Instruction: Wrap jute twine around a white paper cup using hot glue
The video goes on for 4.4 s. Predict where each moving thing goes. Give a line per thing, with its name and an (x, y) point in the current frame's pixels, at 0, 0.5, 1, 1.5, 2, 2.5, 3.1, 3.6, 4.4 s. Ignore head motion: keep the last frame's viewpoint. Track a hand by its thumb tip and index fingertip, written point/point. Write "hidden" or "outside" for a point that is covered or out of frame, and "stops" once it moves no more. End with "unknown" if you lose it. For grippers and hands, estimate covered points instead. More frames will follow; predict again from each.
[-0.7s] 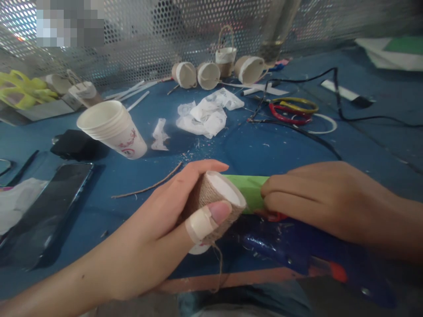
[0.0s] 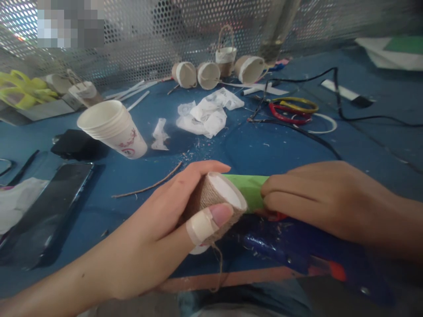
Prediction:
twine-wrapped paper cup: (213, 210) (214, 211) (215, 209) (215, 208) (216, 208) (217, 208) (200, 194) stops
blue hot glue gun: (311, 251) (311, 251) (311, 250) (312, 250) (312, 251) (312, 251) (304, 242) stops
left hand: (242, 195)/(232, 177) (239, 199)/(231, 179) (244, 204)/(236, 183) (248, 207)/(238, 182) (241, 208)/(240, 184) (246, 210)/(243, 188) (217, 161)/(205, 160) (208, 150)/(202, 153) (207, 143)/(198, 148)
right hand: (270, 194)/(270, 212) (272, 195)/(270, 211) (271, 193)/(273, 213) (277, 203)/(273, 216) (274, 204)/(274, 219) (278, 200)/(273, 217) (259, 195)/(270, 207) (259, 197)/(268, 206) (268, 198)/(266, 208)

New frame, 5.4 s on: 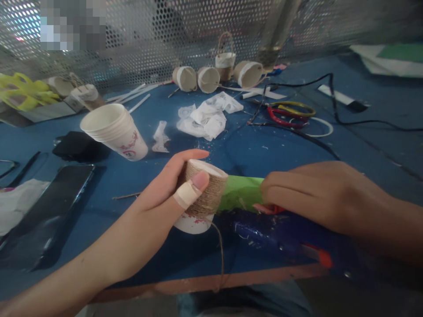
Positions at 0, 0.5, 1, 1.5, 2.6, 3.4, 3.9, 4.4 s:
twine-wrapped paper cup: (202, 196) (204, 199) (209, 201) (207, 200) (207, 200) (208, 201) (197, 195) (200, 194)
left hand: (217, 159)/(206, 160) (219, 161)/(205, 161) (233, 177)/(218, 167) (226, 167)/(213, 165) (229, 172)/(214, 165) (224, 174)/(215, 165) (212, 152)/(205, 160) (214, 156)/(205, 157)

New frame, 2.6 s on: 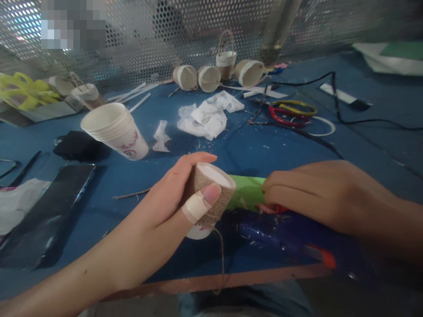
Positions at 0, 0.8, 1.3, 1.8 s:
twine-wrapped paper cup: (208, 200) (209, 201) (198, 195) (200, 194)
left hand: (230, 172)/(215, 164) (225, 174)/(216, 164) (213, 151)/(205, 159) (215, 155)/(206, 157)

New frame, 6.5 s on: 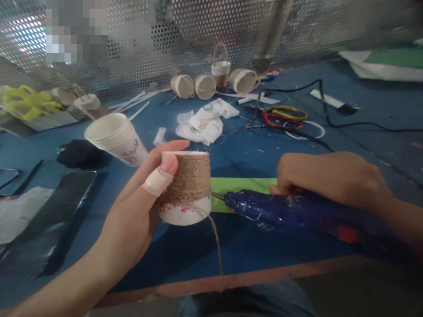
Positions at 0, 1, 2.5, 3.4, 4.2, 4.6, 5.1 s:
twine-wrapped paper cup: (186, 188) (218, 212) (197, 196) (197, 197) (196, 197) (182, 185) (190, 185)
blue hot glue gun: (307, 218) (281, 206) (268, 203) (266, 199) (261, 208) (268, 202) (268, 202)
long jute twine strand: (219, 247) (219, 247) (219, 247) (219, 247) (219, 247) (219, 247) (260, 232)
left hand: (179, 144)/(187, 147) (230, 217)/(236, 182) (204, 160)/(203, 156) (209, 159)/(203, 159) (206, 160)/(202, 159) (177, 142)/(180, 145) (185, 150)/(187, 149)
right hand: (277, 179)/(278, 197) (272, 198)/(257, 190) (262, 196)/(254, 190) (268, 203)/(253, 185) (257, 169)/(267, 189) (218, 260)/(227, 258) (227, 202)/(228, 204)

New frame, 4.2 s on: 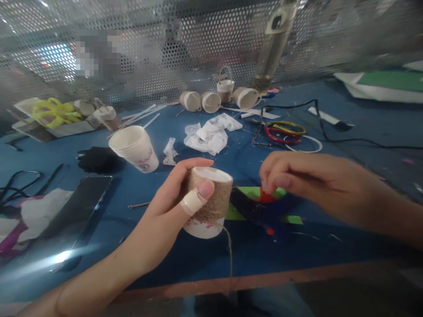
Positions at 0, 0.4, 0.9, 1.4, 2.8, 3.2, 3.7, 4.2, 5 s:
twine-wrapped paper cup: (208, 202) (197, 190) (203, 191) (204, 191) (215, 199) (219, 201) (219, 201) (215, 206) (204, 213)
long jute twine strand: (231, 256) (231, 256) (264, 235) (267, 240) (271, 238) (271, 238) (271, 239) (269, 245) (238, 245)
left hand: (218, 170)/(212, 169) (197, 156)/(194, 156) (201, 162)/(199, 160) (211, 164)/(202, 165) (208, 167)/(210, 165) (212, 170)/(214, 174) (214, 167)/(209, 177) (227, 170)/(210, 168) (216, 178)/(210, 167)
right hand: (261, 179)/(269, 197) (229, 254)/(235, 256) (234, 207)/(235, 210) (242, 207)/(242, 218) (246, 197)/(254, 213) (245, 193)/(251, 205) (244, 196)/(252, 209) (245, 202)/(248, 215) (263, 186)/(249, 189)

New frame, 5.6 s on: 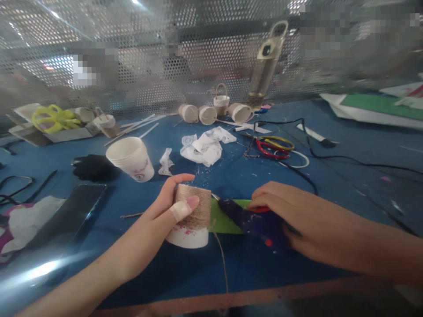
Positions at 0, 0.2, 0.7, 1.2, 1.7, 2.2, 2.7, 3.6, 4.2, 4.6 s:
twine-wrapped paper cup: (191, 216) (191, 215) (191, 207) (194, 210) stops
blue hot glue gun: (262, 226) (269, 195) (299, 214) (295, 237) (290, 242) (292, 245) (292, 243) (294, 247) (299, 243) (299, 243)
left hand: (203, 185)/(194, 180) (201, 183)/(192, 177) (191, 169)/(192, 173) (194, 174)/(192, 177) (195, 173)/(189, 178) (194, 172)/(187, 176) (193, 176)/(187, 173) (199, 181)/(191, 173) (192, 179)/(186, 171) (194, 183)/(188, 172)
right hand: (277, 217)/(249, 215) (272, 197)/(257, 191) (258, 210)/(273, 219) (257, 219)/(274, 224) (267, 214)/(275, 226) (266, 213)/(275, 229) (271, 216)/(279, 231) (263, 210)/(283, 231) (298, 211)/(285, 226) unknown

